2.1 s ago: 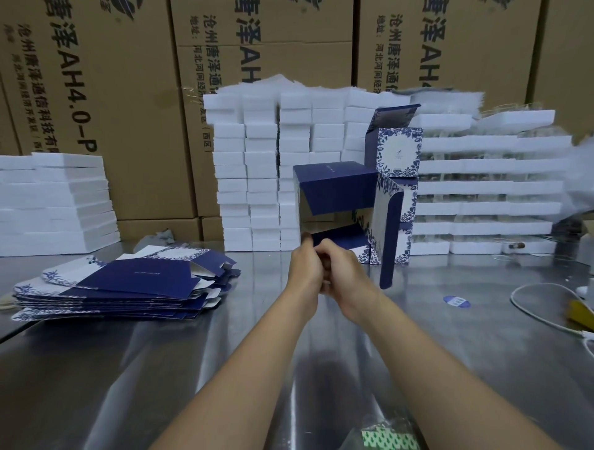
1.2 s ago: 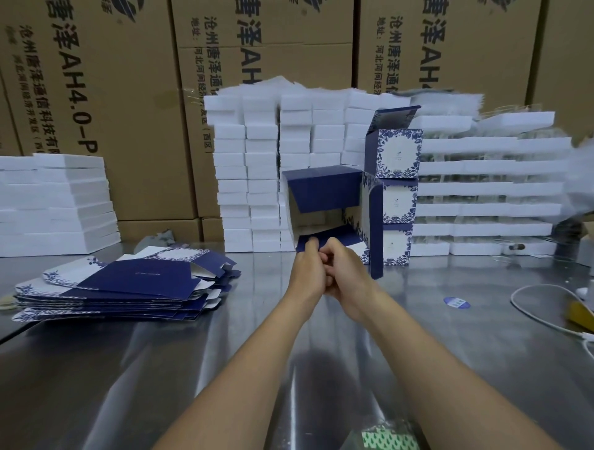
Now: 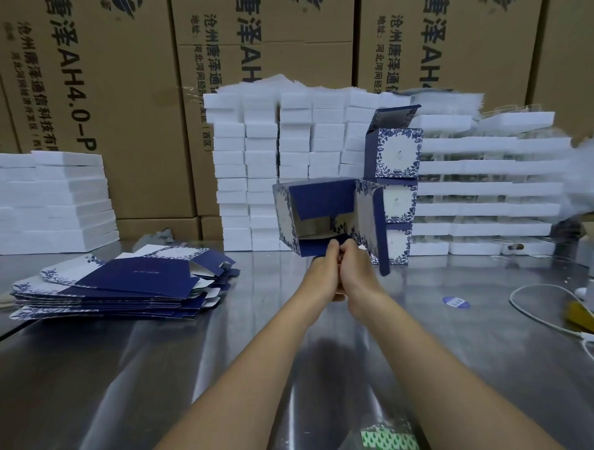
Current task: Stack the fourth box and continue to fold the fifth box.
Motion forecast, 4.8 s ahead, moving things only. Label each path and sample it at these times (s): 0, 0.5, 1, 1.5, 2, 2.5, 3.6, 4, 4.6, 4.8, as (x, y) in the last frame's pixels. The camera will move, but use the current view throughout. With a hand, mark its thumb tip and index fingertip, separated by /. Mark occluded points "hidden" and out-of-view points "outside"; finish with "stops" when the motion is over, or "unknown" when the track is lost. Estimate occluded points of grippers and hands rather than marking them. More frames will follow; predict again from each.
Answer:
navy and white floral box: (325, 216) (328, 213) (309, 225) (319, 223) (321, 270) (314, 278) (320, 275) stops
left hand: (332, 240)/(356, 263) (322, 236)/(341, 255) (294, 244)/(308, 251) (276, 213)/(306, 216) (295, 219)/(291, 249) (294, 239)/(292, 238) (317, 251)/(315, 244) (314, 251)/(309, 245) (298, 253)/(299, 246) (298, 253)/(300, 246)
right hand: (341, 249)/(331, 264) (339, 247)/(336, 261) (326, 255)/(340, 209) (328, 229)/(333, 222) (352, 225)/(351, 251) (330, 242)/(331, 243) (328, 251)/(327, 251) (328, 252)/(328, 251) (342, 254)/(339, 249) (342, 253)/(339, 250)

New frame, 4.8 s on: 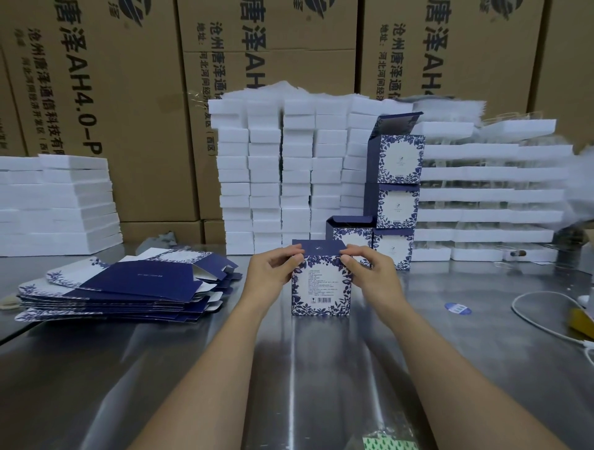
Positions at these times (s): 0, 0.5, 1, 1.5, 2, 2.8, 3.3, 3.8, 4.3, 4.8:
left hand: (300, 258)/(303, 251) (315, 256)/(315, 254) (322, 255)/(324, 253) (311, 256)/(311, 253) (305, 258)/(304, 252) (314, 270)/(310, 242) (317, 262)/(317, 249) (319, 267)/(319, 268) (307, 260)/(307, 263) (302, 259)/(307, 260)
right hand: (344, 259)/(341, 255) (333, 259)/(332, 255) (328, 256)/(327, 254) (333, 257)/(334, 255) (338, 260)/(342, 257) (326, 282)/(332, 246) (328, 268)/(327, 253) (328, 267)/(331, 272) (338, 264)/(336, 268) (346, 258)/(342, 265)

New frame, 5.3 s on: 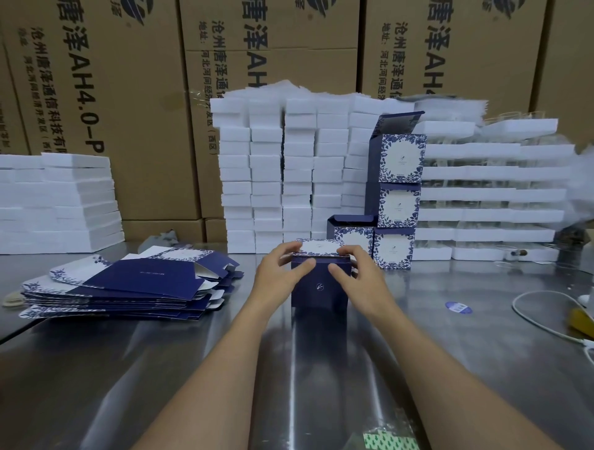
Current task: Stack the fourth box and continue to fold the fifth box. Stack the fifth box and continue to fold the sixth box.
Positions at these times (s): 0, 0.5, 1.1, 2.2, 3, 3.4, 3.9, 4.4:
navy and white floral box: (319, 276) (319, 277) (299, 259) (327, 238) (365, 189) (354, 193) stops
navy and white floral box blank: (144, 273) (144, 273) (144, 273) (144, 273) (144, 273) (144, 273) (144, 273) (129, 272)
left hand: (310, 258)/(303, 245) (309, 259)/(304, 248) (283, 236)/(294, 208) (315, 242)/(303, 213) (356, 203)/(330, 172) (352, 238)/(329, 227) (265, 249)/(260, 225) (208, 273)/(166, 248)
right hand: (332, 265)/(336, 254) (335, 264)/(335, 253) (292, 291)/(303, 229) (330, 297)/(351, 267) (326, 294)/(328, 278) (326, 298)/(329, 294) (325, 309)/(324, 307) (324, 310)/(324, 309)

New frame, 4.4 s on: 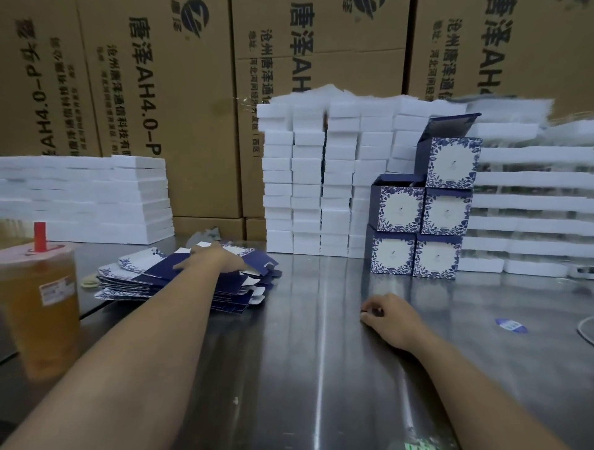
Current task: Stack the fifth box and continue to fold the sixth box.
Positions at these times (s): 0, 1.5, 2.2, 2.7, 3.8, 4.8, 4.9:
navy and white floral box blank: (181, 264) (347, 245) (368, 270) (366, 256) (363, 267) (333, 260) (333, 261)
left hand: (251, 271)/(214, 245) (338, 243)/(330, 224) (335, 254)/(341, 269) (314, 241)/(329, 256) (312, 247)/(323, 266) (302, 242)/(325, 267) (310, 237)/(326, 269)
right hand: (361, 315)/(362, 314) (369, 243)/(361, 247) (397, 255)/(410, 229) (415, 248)/(404, 261) (423, 242)/(406, 259) (334, 274)/(352, 224) (333, 273)/(350, 227)

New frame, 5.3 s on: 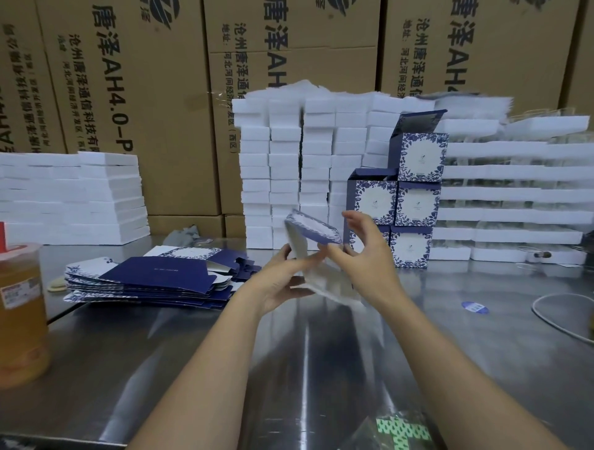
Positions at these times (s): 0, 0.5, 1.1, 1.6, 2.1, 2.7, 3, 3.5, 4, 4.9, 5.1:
navy and white floral box blank: (316, 252) (306, 257) (314, 254) (330, 250) (333, 237) (319, 223) (322, 222) (315, 206) (311, 212) (305, 221) (314, 229)
left hand: (327, 252)/(312, 245) (274, 231)/(280, 246) (278, 237)/(294, 234) (306, 248)/(293, 217) (303, 240)/(293, 208) (318, 253)/(320, 267) (320, 253)/(316, 269) (320, 253)/(319, 266) (310, 254)/(311, 265) (305, 254)/(316, 269) (301, 255)/(304, 279)
right hand: (325, 244)/(341, 215) (331, 267)/(334, 234) (353, 291)/(342, 241) (345, 254)/(381, 205) (339, 252)/(329, 275) (348, 248)/(343, 257) (328, 264)/(333, 272) (332, 258)/(336, 268) (338, 255)/(339, 266) (317, 255)/(326, 280) (333, 239)/(337, 269)

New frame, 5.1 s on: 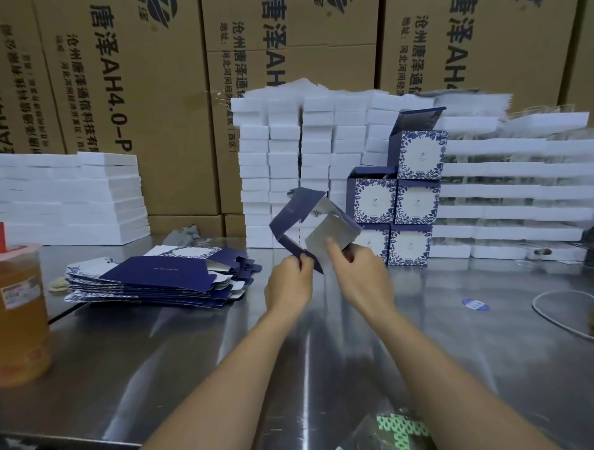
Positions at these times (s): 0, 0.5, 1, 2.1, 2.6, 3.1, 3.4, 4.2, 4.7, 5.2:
navy and white floral box blank: (314, 227) (329, 211) (330, 208) (341, 210) (333, 205) (333, 213) (331, 213) (330, 238) (324, 252) (288, 227)
left hand: (301, 254)/(304, 277) (311, 249)/(303, 273) (308, 242)/(301, 268) (320, 255)/(315, 265) (320, 256)/(315, 266) (318, 260)/(314, 268) (323, 260)/(315, 268) (312, 230)/(311, 217) (311, 231)/(304, 229) (258, 244)/(257, 252)
right hand: (332, 237)/(337, 267) (373, 218)/(358, 254) (344, 240)/(355, 266) (339, 254)/(340, 267) (339, 253)/(346, 264) (331, 259)/(339, 270) (338, 257)/(343, 267) (362, 249)/(361, 270) (350, 230)/(348, 263) (355, 244)/(345, 232)

